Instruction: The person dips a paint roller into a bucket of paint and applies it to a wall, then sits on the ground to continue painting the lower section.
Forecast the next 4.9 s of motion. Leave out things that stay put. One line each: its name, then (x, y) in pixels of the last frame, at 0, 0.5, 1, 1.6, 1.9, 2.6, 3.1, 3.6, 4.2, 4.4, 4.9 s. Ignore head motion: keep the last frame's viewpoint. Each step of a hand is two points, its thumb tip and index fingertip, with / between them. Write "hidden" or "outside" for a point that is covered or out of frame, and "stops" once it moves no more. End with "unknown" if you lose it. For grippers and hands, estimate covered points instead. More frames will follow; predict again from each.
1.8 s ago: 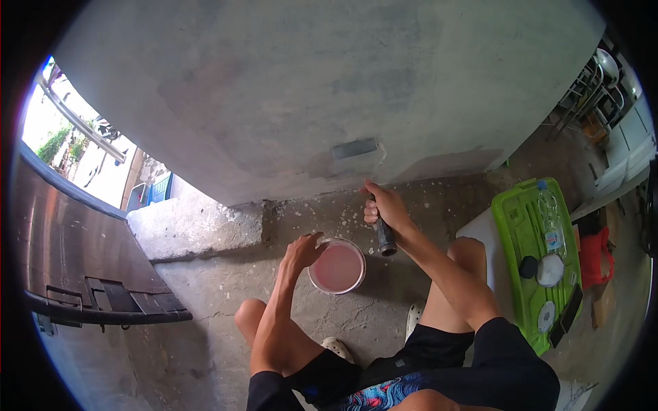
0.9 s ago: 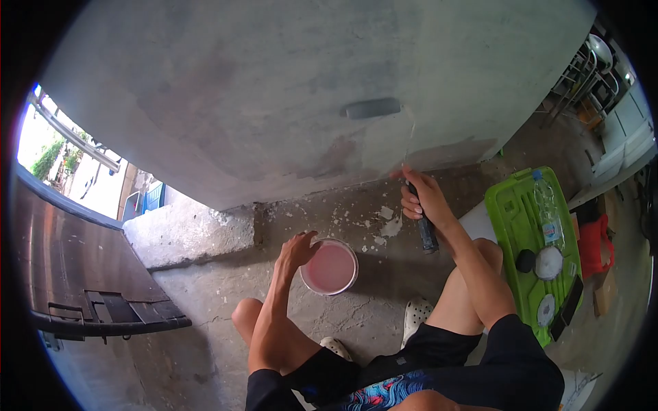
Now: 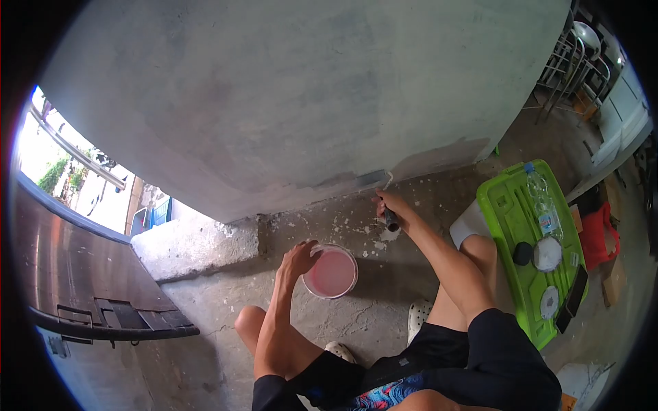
paint roller with black handle: (382, 194) (382, 175) (384, 180) (373, 200) (368, 188) (418, 155) (399, 181) (414, 155) (365, 211) (374, 200) (368, 195)
right hand: (376, 188)/(373, 197) (379, 170)/(372, 185) (381, 176)/(374, 190) (370, 193)/(365, 202) (365, 182)/(361, 192) (421, 159)/(407, 165) (398, 179)/(390, 191) (411, 165)/(399, 170) (366, 223)/(368, 217) (368, 209)/(371, 210) (365, 200)/(365, 204)

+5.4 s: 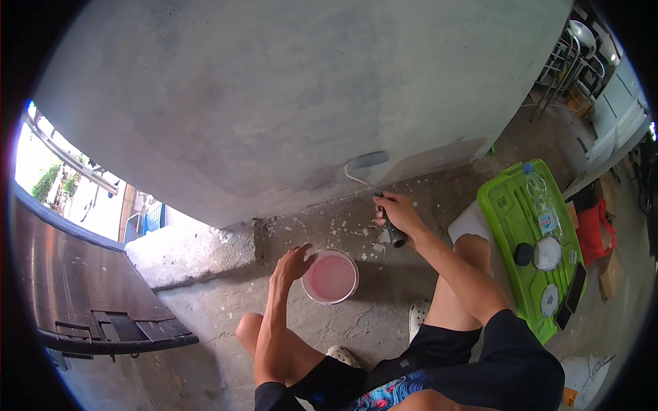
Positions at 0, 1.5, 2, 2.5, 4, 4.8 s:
paint roller with black handle: (373, 189) (393, 186) (405, 168) (400, 186) (387, 201) (386, 198)
left hand: (316, 256)/(311, 246) (323, 253)/(318, 241) (323, 253)/(318, 242) (325, 254)/(320, 242) (339, 276)/(324, 248) (348, 299)/(335, 251)
right hand: (375, 198)/(375, 203) (400, 190)/(392, 198) (412, 180)/(406, 186) (406, 194)/(400, 196) (390, 201)/(389, 212) (386, 200)/(387, 211)

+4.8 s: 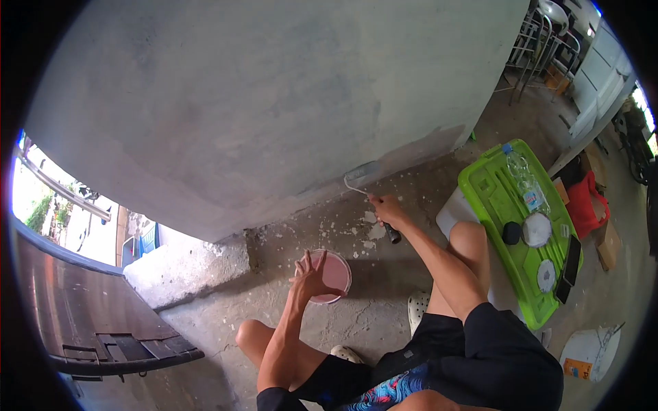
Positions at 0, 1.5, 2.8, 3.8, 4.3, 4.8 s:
paint roller with black handle: (368, 194) (371, 84) outside (399, 62) (372, 144) (390, 107)
right hand: (369, 196)/(371, 207) (384, 95)/(365, 101) (407, 4)/(383, 13) (409, 79)/(390, 82) (383, 157)/(368, 156) (399, 121)/(384, 121)

